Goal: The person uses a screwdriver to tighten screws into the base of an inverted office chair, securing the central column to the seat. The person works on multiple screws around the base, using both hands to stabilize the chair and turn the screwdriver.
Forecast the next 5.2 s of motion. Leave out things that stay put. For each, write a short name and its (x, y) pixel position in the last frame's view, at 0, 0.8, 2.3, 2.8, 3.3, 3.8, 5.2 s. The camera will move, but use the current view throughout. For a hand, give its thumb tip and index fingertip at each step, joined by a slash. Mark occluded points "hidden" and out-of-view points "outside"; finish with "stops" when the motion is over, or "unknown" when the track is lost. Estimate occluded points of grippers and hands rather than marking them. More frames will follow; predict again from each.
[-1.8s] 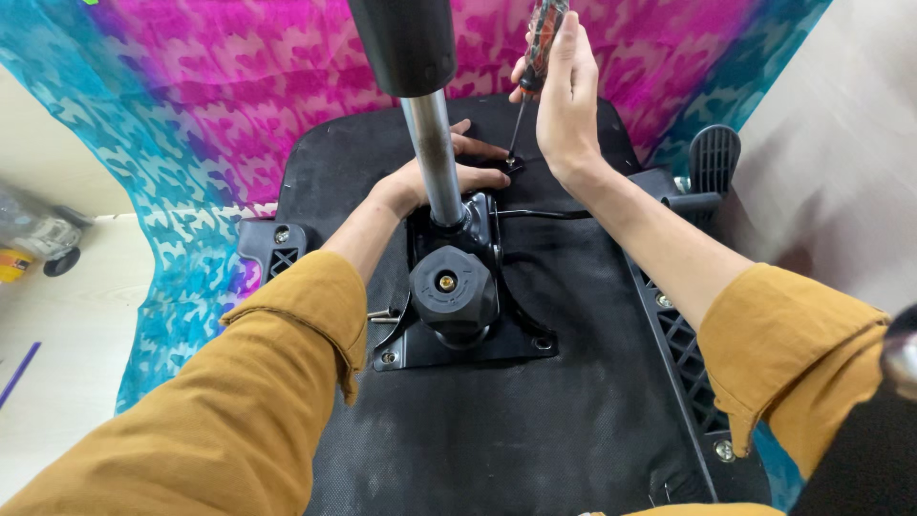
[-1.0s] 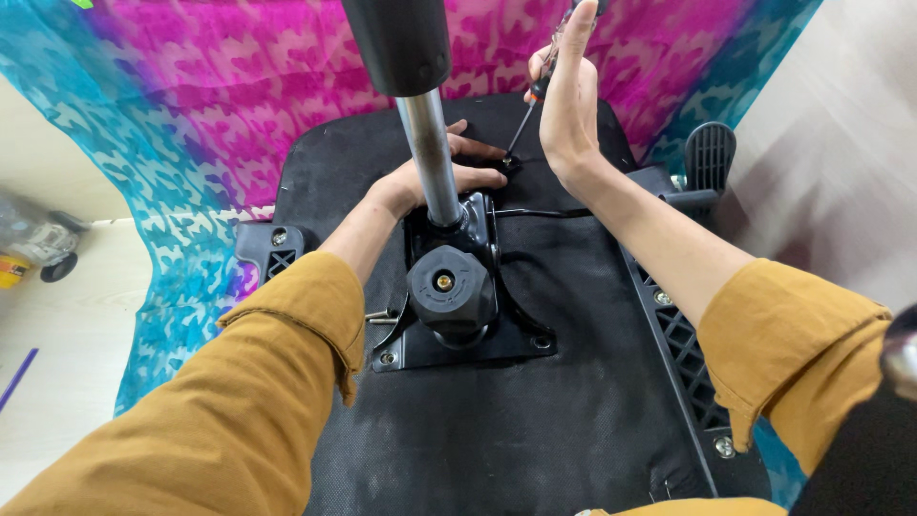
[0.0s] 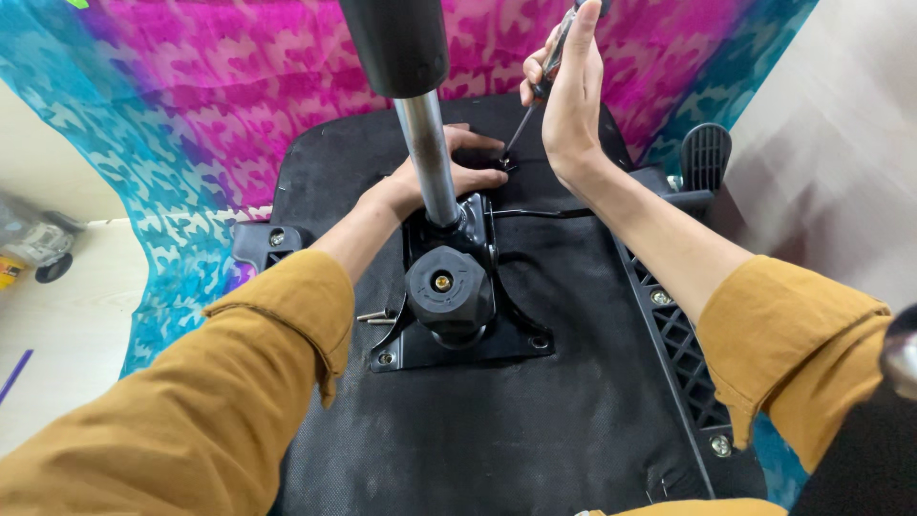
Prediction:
orange and black screwdriver: (549, 75) (539, 57) (489, 58) (506, 54) (503, 52) (533, 46) (517, 53)
left hand: (505, 179)/(504, 145) (519, 140)/(518, 133) (517, 136)/(512, 130) (513, 143)/(505, 141) (516, 148)/(498, 145) (514, 157)/(499, 145) (515, 142)/(517, 136)
right hand: (599, 17)/(553, 50) (523, 32)/(524, 34) (479, 81)/(486, 61) (491, 68)/(506, 47) (488, 67)/(502, 40) (508, 47)/(522, 44) (502, 61)/(519, 33)

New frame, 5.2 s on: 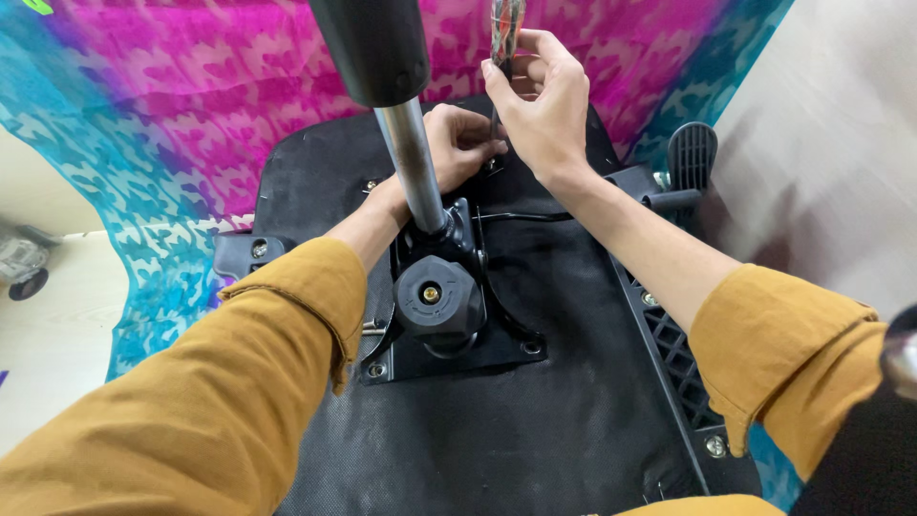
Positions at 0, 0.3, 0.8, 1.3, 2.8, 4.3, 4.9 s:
right hand: (487, 64)/(505, 36) (480, 63)/(496, 46) (501, 50)/(506, 32) (493, 51)/(493, 54) (495, 76)/(489, 63) (496, 67)/(500, 53) (502, 65)/(506, 38)

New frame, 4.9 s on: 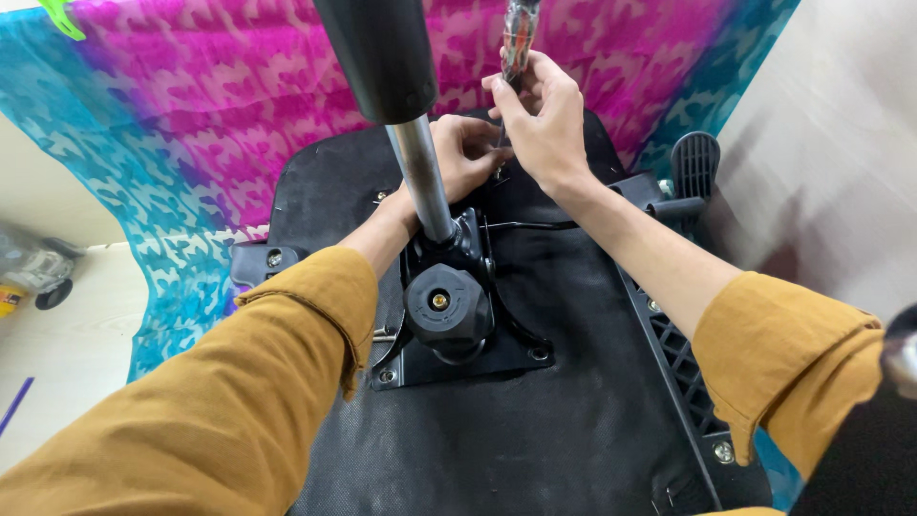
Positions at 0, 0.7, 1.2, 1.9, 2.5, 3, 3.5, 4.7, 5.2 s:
orange and black screwdriver: (513, 69) (498, 66) (493, 66) (476, 81) (498, 76) (503, 70) (507, 71) (501, 75) (512, 70)
right hand: (498, 81)/(501, 55) (482, 82)/(504, 42) (484, 83)/(495, 45) (464, 107)/(484, 75) (479, 92)/(488, 84) (493, 83)/(500, 46) (490, 81)/(502, 54) (480, 87)/(500, 50) (499, 84)/(496, 53)

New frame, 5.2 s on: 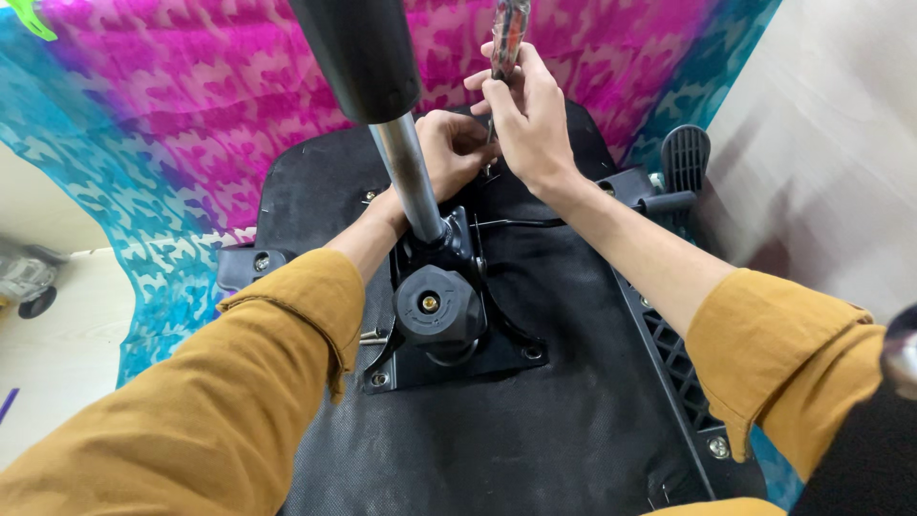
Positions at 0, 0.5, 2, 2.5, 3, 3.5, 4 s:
orange and black screwdriver: (503, 64) (480, 64) (506, 65) (521, 61) (518, 60) (502, 54) (508, 54)
left hand: (497, 148)/(491, 149) (496, 137)/(483, 152) (499, 145)/(494, 146) (502, 148)/(488, 156) (505, 148)/(491, 149) (505, 135)/(508, 134) (504, 142)/(493, 140)
right hand: (490, 78)/(487, 48) (475, 81)/(473, 52) (487, 78)/(491, 61) (493, 69)/(508, 37) (490, 76)/(512, 54) (488, 78)/(497, 45) (491, 76)/(507, 53)

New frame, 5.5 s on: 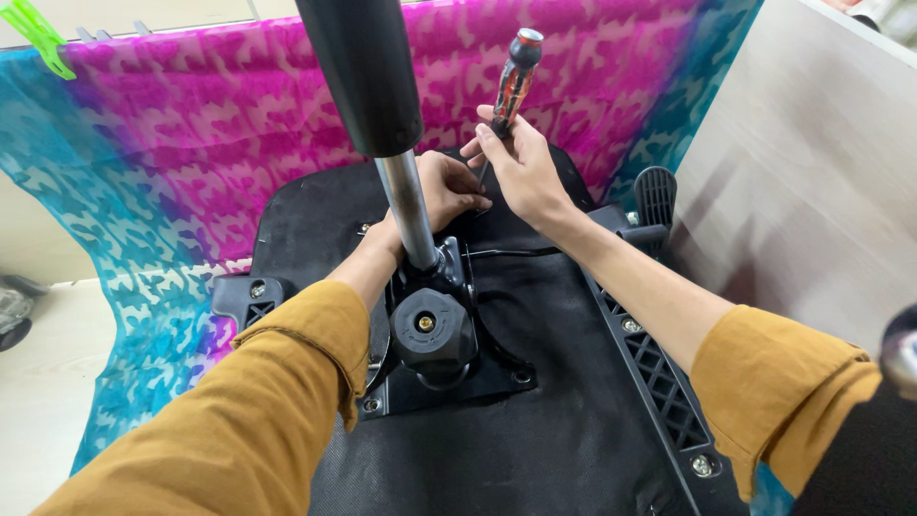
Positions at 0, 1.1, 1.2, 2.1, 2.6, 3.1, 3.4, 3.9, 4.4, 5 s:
orange and black screwdriver: (504, 116) (482, 112) (482, 111) (473, 111) (471, 118) (493, 115) (504, 123) (506, 125) (518, 113) (539, 111)
left hand: (484, 206)/(480, 192) (490, 184)/(480, 184) (489, 179)/(484, 178) (482, 171)/(487, 171) (485, 180)/(477, 178) (486, 186)/(482, 181) (490, 192)/(482, 188) (487, 205)/(485, 194) (491, 202)/(457, 208) (495, 207)/(474, 201)
right hand: (482, 130)/(478, 110) (471, 130)/(472, 115) (473, 128)/(474, 107) (478, 128)/(468, 108) (454, 146)/(459, 126) (477, 128)/(471, 115) (477, 129)/(498, 113) (473, 130)/(489, 101) (504, 114)/(509, 93) (528, 103)/(543, 76)

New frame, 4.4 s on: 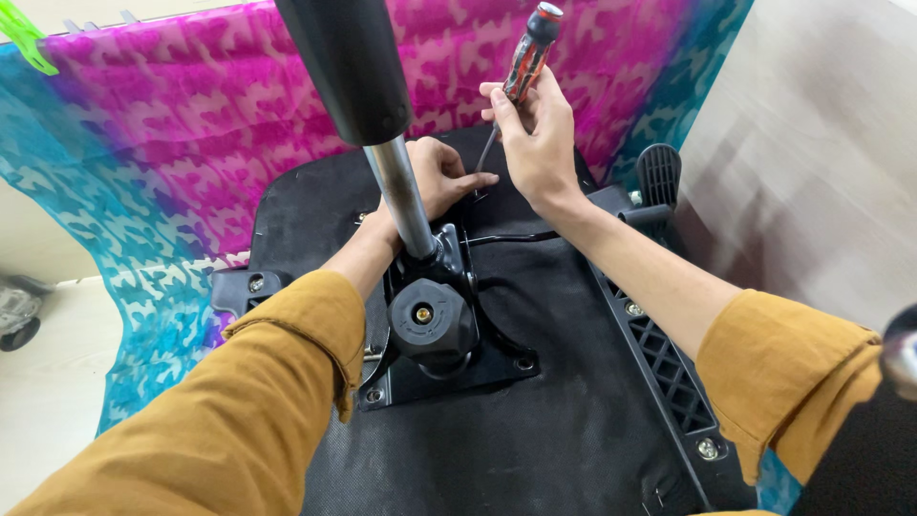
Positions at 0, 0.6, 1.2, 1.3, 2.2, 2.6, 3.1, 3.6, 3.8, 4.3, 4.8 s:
orange and black screwdriver: (513, 90) (535, 87) (519, 91) (514, 92) (483, 94) (490, 91) (481, 94) (491, 91) (490, 90) (477, 94) (479, 84)
left hand: (488, 184)/(453, 191) (492, 189)/(471, 184) (489, 190)/(470, 181) (490, 190)/(470, 180) (484, 167)/(475, 166) (482, 159)/(479, 156) (485, 160)/(470, 167) (486, 162)/(480, 163) (488, 157)/(489, 159) (484, 159)/(475, 166) (483, 159)/(476, 166)
right hand: (498, 91)/(503, 69) (523, 79)/(538, 50) (503, 89)/(514, 63) (498, 92)/(508, 66) (468, 109)/(471, 75) (478, 106)/(477, 76) (465, 111)/(465, 85) (477, 106)/(489, 73) (478, 104)/(490, 80) (470, 111)/(472, 86) (470, 106)/(471, 92)

